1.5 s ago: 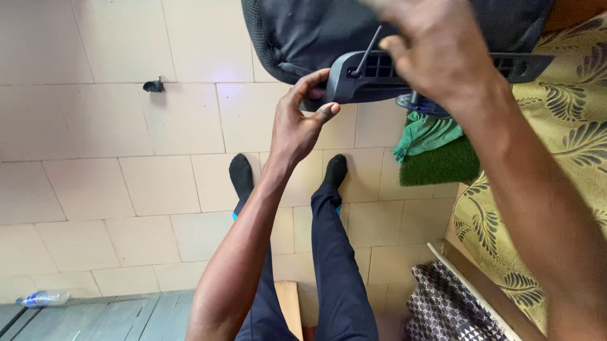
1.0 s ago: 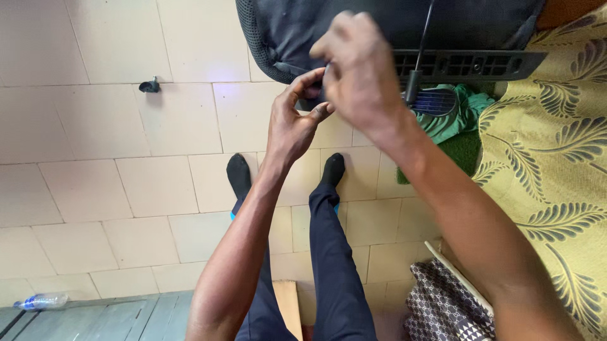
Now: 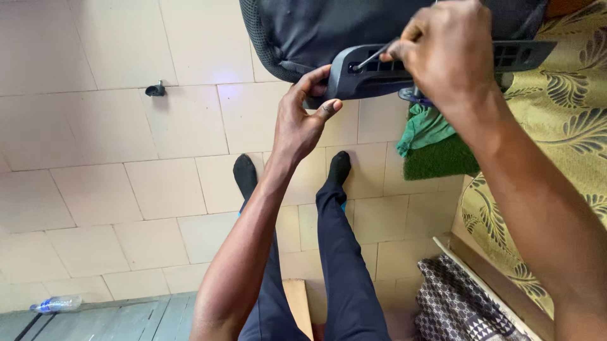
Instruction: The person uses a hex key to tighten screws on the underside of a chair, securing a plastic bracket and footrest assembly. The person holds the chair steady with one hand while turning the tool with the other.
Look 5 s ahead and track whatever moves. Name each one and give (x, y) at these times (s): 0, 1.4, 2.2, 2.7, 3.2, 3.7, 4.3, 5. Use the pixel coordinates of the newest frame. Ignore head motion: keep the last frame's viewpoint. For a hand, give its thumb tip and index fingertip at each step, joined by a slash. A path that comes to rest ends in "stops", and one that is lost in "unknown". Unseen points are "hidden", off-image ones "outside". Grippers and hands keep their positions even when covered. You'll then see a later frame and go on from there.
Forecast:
metal hex key: (375, 56) (372, 82) (364, 57) (347, 79) (329, 102) (378, 74) (365, 68) (355, 67)
left hand: (342, 103)/(331, 66) (337, 100)/(332, 68) (342, 104)/(324, 84) (341, 99)/(333, 71) (335, 104)/(334, 70) (344, 102)/(331, 67) (342, 98)/(333, 65) (339, 95)/(332, 62)
right hand: (392, 45)/(403, 47) (376, 90)/(393, 98) (378, 28)/(372, 37) (324, 66)/(325, 58) (326, 111)/(331, 99) (392, 75)/(397, 78) (368, 63)/(371, 60) (371, 60)/(365, 65)

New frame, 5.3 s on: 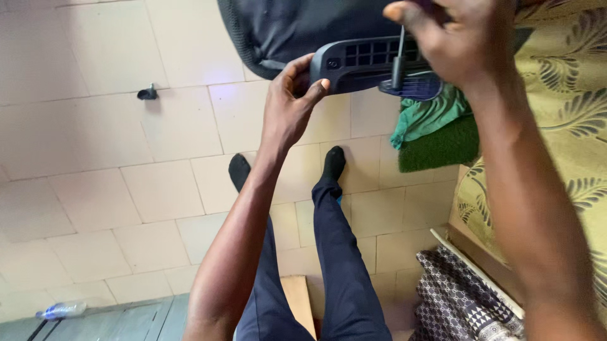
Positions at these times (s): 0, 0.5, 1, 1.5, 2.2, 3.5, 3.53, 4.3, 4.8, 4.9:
metal hex key: (396, 56) (468, 52) (469, 52) (474, 49) (469, 63) (464, 62) (465, 61) (465, 65) (466, 63) (471, 59)
chrome chair base with casters: hidden outside outside outside outside (490, 66) (476, 64) (448, 104) stops
left hand: (328, 79)/(318, 53) (328, 61)/(318, 63) (330, 59)/(320, 59) (328, 61)/(317, 60) (353, 108)/(308, 57) (441, 139)/(447, 84) (422, 140)/(434, 85) (423, 110)/(390, 58) (416, 76)/(398, 35) (409, 79)/(397, 34)
right hand: (406, 19)/(402, 19) (468, 63)/(473, 54) (465, 56)/(469, 54) (463, 57)/(468, 47) (459, 74)/(459, 65) (455, 76)/(443, 68) (456, 75)/(445, 67) (453, 79)/(447, 68) (455, 81)/(449, 73) (459, 79)/(455, 69)

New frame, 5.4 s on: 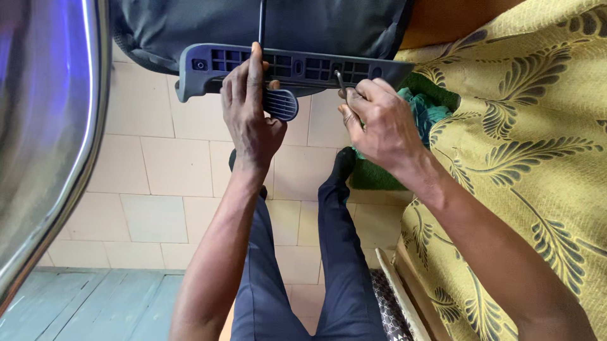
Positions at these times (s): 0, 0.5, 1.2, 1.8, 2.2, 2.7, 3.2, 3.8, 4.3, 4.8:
metal hex key: (341, 86) (341, 90) (349, 56) (349, 49) (330, 43) (312, 63) (322, 69) (330, 75) (349, 84) (357, 70)
left hand: (273, 81)/(254, 47) (274, 80)/(252, 46) (271, 82)/(250, 43) (269, 89)/(250, 44) (271, 86)/(251, 42) (266, 98)/(253, 40) (314, 104)/(294, 44) (303, 100)/(279, 35) (337, 156)/(333, 115) (317, 128)/(318, 67)
right hand: (340, 108)/(344, 100) (345, 113)/(379, 59) (370, 39)/(366, 46) (324, 67)/(365, 31) (333, 58)/(314, 37) (353, 68)/(355, 39) (319, 60)/(317, 91) (310, 79)/(324, 80) (355, 93)/(368, 89) (362, 88)/(345, 72)

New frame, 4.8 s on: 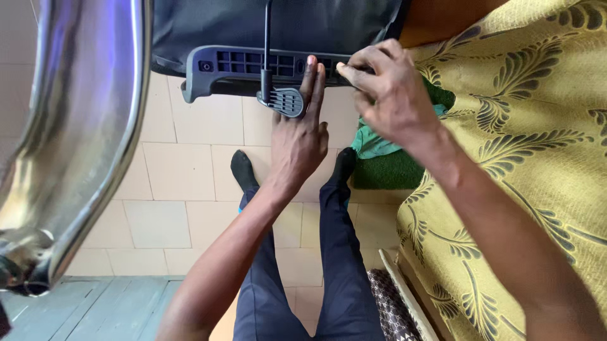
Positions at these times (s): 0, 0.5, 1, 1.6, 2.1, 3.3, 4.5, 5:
metal hex key: (355, 68) (351, 54) (344, 69) (336, 87) (352, 56) (345, 87) (348, 50) (344, 86)
left hand: (318, 126)/(318, 66) (319, 127)/(315, 66) (318, 130)/(314, 74) (320, 142)/(306, 98) (324, 131)/(315, 75) (315, 128)/(292, 89) (309, 129)/(288, 87) (304, 126)/(294, 90)
right hand: (359, 85)/(343, 70) (362, 67)/(374, 46) (323, 59)/(300, 46) (320, 107)/(330, 100) (365, 46)/(370, 36) (352, 98)/(355, 66) (374, 45)/(366, 32) (330, 110)/(344, 105)

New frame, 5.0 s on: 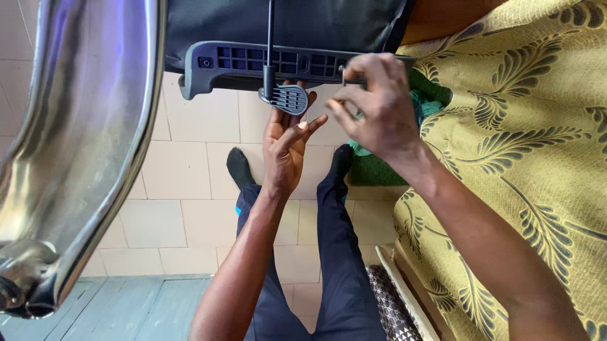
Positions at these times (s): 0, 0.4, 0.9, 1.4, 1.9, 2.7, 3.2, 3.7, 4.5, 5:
metal hex key: (343, 83) (346, 51) (329, 88) (350, 53) (335, 78) (339, 54) (334, 86) (360, 68) (338, 86) (350, 47)
left hand: (303, 125)/(293, 87) (301, 125)/(290, 87) (298, 124)/(289, 86) (297, 124)/(287, 84) (296, 123)/(291, 89) (291, 122)/(287, 90) stops
right hand: (330, 108)/(343, 103) (361, 42)/(360, 31) (322, 106)/(323, 98) (376, 36)/(367, 36) (316, 101)/(318, 92) (345, 41)/(342, 30) (320, 114)/(327, 105) (376, 68)/(382, 63) (322, 114)/(334, 102) (362, 36)/(364, 19)

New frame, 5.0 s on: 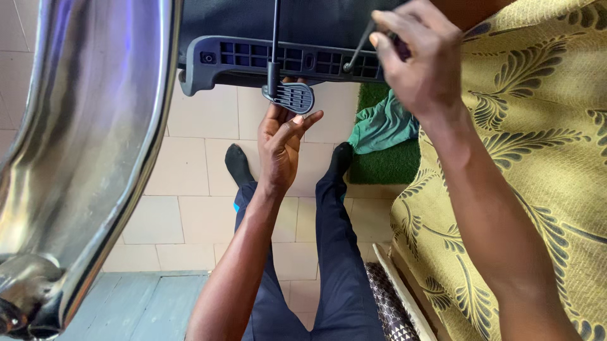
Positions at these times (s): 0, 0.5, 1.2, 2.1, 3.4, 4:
metal hex key: (360, 45) (343, 76) (349, 39) (369, 62) (357, 39) (353, 81)
right hand: (374, 34)/(377, 17) (317, 102)/(323, 91) (363, 35)/(369, 25) (389, 68)/(400, 55) (366, 28)/(371, 13) (342, 114)/(355, 110)

